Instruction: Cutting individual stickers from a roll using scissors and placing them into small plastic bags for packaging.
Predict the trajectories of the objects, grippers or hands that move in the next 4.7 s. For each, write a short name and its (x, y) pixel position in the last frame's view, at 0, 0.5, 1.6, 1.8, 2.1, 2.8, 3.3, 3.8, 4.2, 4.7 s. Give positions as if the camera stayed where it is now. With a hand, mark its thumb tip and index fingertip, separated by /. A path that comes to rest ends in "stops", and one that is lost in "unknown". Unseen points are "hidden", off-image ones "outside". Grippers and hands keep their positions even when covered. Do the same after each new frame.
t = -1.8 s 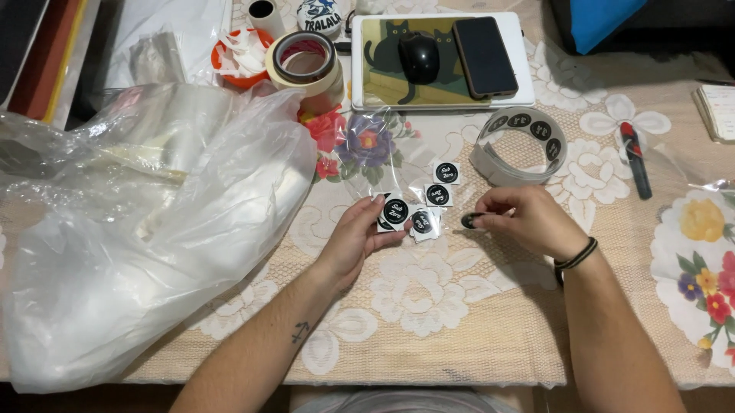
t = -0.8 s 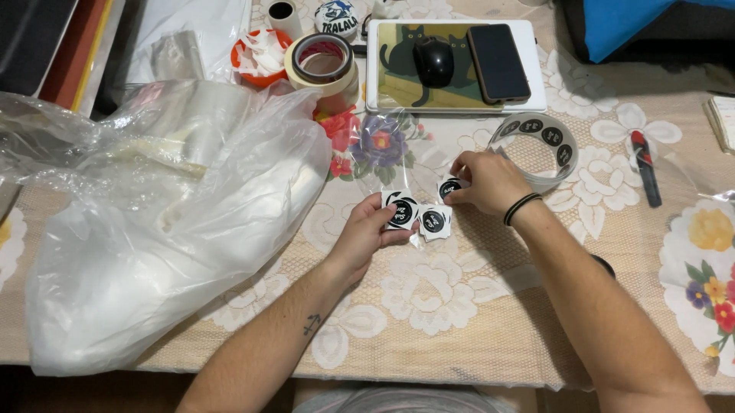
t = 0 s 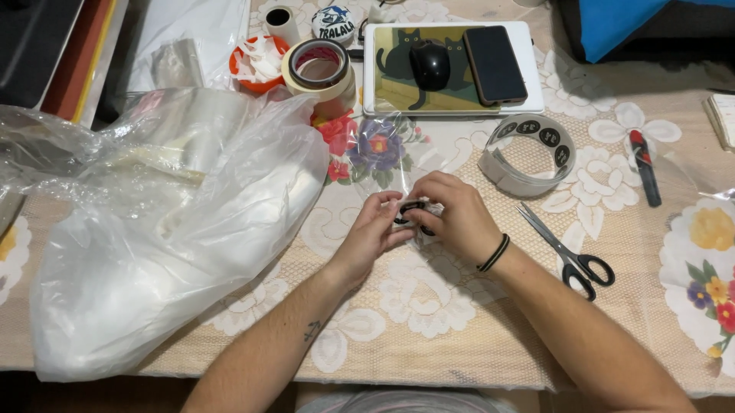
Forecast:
strip of round black stickers: (524, 181) (524, 181) (524, 181) (524, 181) (524, 181) (524, 181) (524, 181) (524, 181) (527, 176) (633, 72)
small clear plastic bag: (402, 166) (405, 184) (430, 186) (438, 194) (432, 210) (466, 204) (471, 191) (416, 170) (424, 164) (417, 163)
stack of cut round stickers: (411, 210) (481, 185) hidden (557, 91) (525, 116) (541, 156) hidden (451, 223) (459, 215) (459, 209)
left hand: (393, 202)/(403, 197) (369, 158)/(360, 130) (434, 159)/(399, 146) (451, 150)/(412, 160) (445, 180)/(413, 187) (451, 185)/(410, 176) (458, 167)/(417, 159) (375, 107)/(371, 82) (446, 234)/(441, 194) (447, 217)/(445, 198)
right hand: (408, 214)/(409, 201) (457, 190)/(461, 178) (484, 136)/(493, 122) (455, 133)/(454, 116) (464, 146)/(465, 131) (481, 174)/(469, 153) (488, 148)/(491, 132) (521, 190)/(526, 163) (525, 187)/(528, 168) (596, 130)/(595, 119)

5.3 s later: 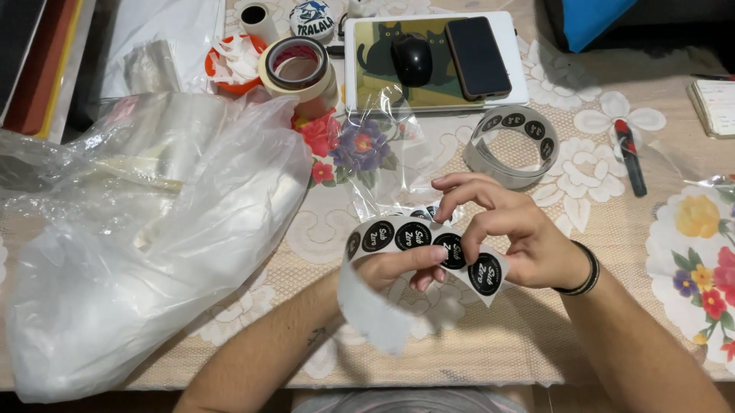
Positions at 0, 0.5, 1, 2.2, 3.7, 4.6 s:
black-handled scissors: (560, 255) (543, 241) (552, 246) (457, 243) (454, 233) (591, 203)
strip of round black stickers: (396, 237) (396, 226) (387, 208) (390, 200) (389, 193) (435, 186)
left hand: (444, 255)/(449, 278) (437, 229)/(446, 228) (426, 209)/(425, 197) (428, 190)/(423, 192) (423, 182)/(418, 189) (455, 193)/(452, 192)
right hand: (476, 270)/(471, 266) (554, 266)/(547, 235) (557, 274)/(559, 230) (416, 252)/(435, 247) (416, 242)/(440, 253) (521, 190)/(554, 209)

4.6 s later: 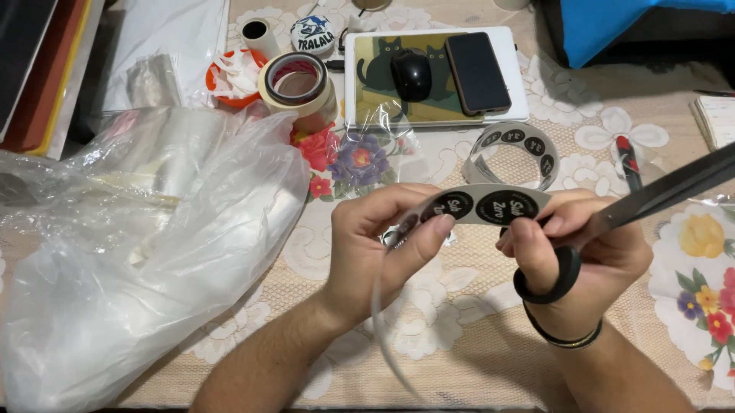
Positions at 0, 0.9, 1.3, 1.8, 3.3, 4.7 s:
black-handled scissors: (591, 227) (453, 254) (452, 251) (451, 249) (444, 254) (452, 254)
strip of round black stickers: (431, 210) (391, 214) (392, 212) (389, 208) (391, 203) (396, 206)
left hand: (450, 219)/(447, 218) (425, 216)/(417, 222) (425, 214)/(411, 227) (425, 210)/(411, 231) (415, 207)/(398, 223) (420, 208)/(404, 226)
right hand: (519, 215)/(552, 235) (410, 266)/(433, 264) (410, 265)/(431, 260) (410, 262)/(433, 267) (402, 283)/(414, 240) (407, 277)/(430, 264)

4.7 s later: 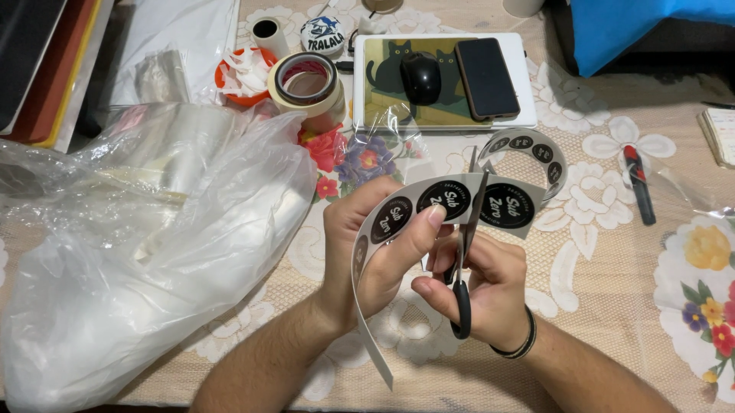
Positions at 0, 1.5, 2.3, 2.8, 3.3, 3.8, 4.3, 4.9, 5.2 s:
black-handled scissors: (463, 259) (572, 247) (455, 263) (457, 259) (457, 257) (467, 250) (600, 228) (460, 253) (461, 253)
strip of round black stickers: (411, 209) (414, 229) (409, 210) (410, 209) (408, 209) (380, 213) (449, 199) (439, 198) (438, 200)
left hand: (436, 212)/(418, 229) (479, 236)/(459, 245) (430, 215)/(410, 230) (431, 212)/(403, 241) (432, 213)/(400, 243) (432, 206)/(425, 223) (451, 215)/(430, 241) (440, 212)/(412, 244) (440, 212)/(410, 246)
right hand: (417, 281)/(440, 269) (499, 242)/(532, 256) (408, 282)/(431, 270) (409, 282)/(436, 275) (407, 279)/(438, 279) (414, 276)/(450, 282) (519, 237)/(548, 233) (415, 281)/(433, 258) (414, 279)/(438, 266)

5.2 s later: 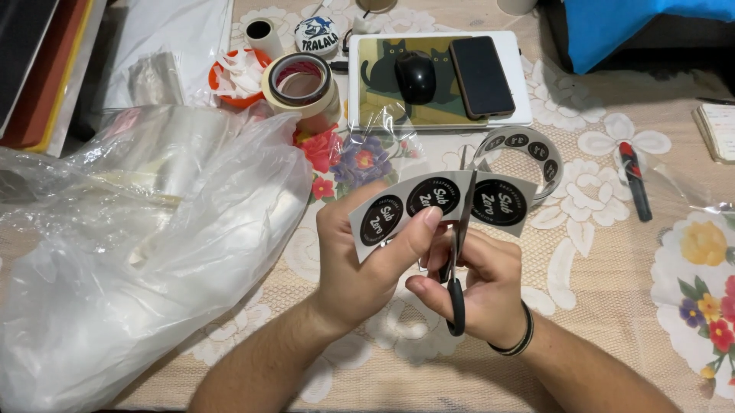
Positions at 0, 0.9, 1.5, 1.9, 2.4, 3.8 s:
black-handled scissors: (457, 252) (456, 243) (592, 226) (458, 264) (452, 247) (433, 241)
strip of round black stickers: (432, 200) (408, 207) (472, 213) (437, 188) (444, 195) (406, 186)
left hand: (434, 212)/(405, 246) (433, 210)/(405, 243) (460, 231)/(459, 210) (409, 200)/(399, 205) (424, 204)/(412, 215) (410, 188)/(401, 199)
right hand: (410, 278)/(434, 266) (407, 277)/(442, 274) (511, 223)/(542, 234) (415, 307)/(431, 254) (406, 293)/(429, 266) (401, 265)/(421, 265)

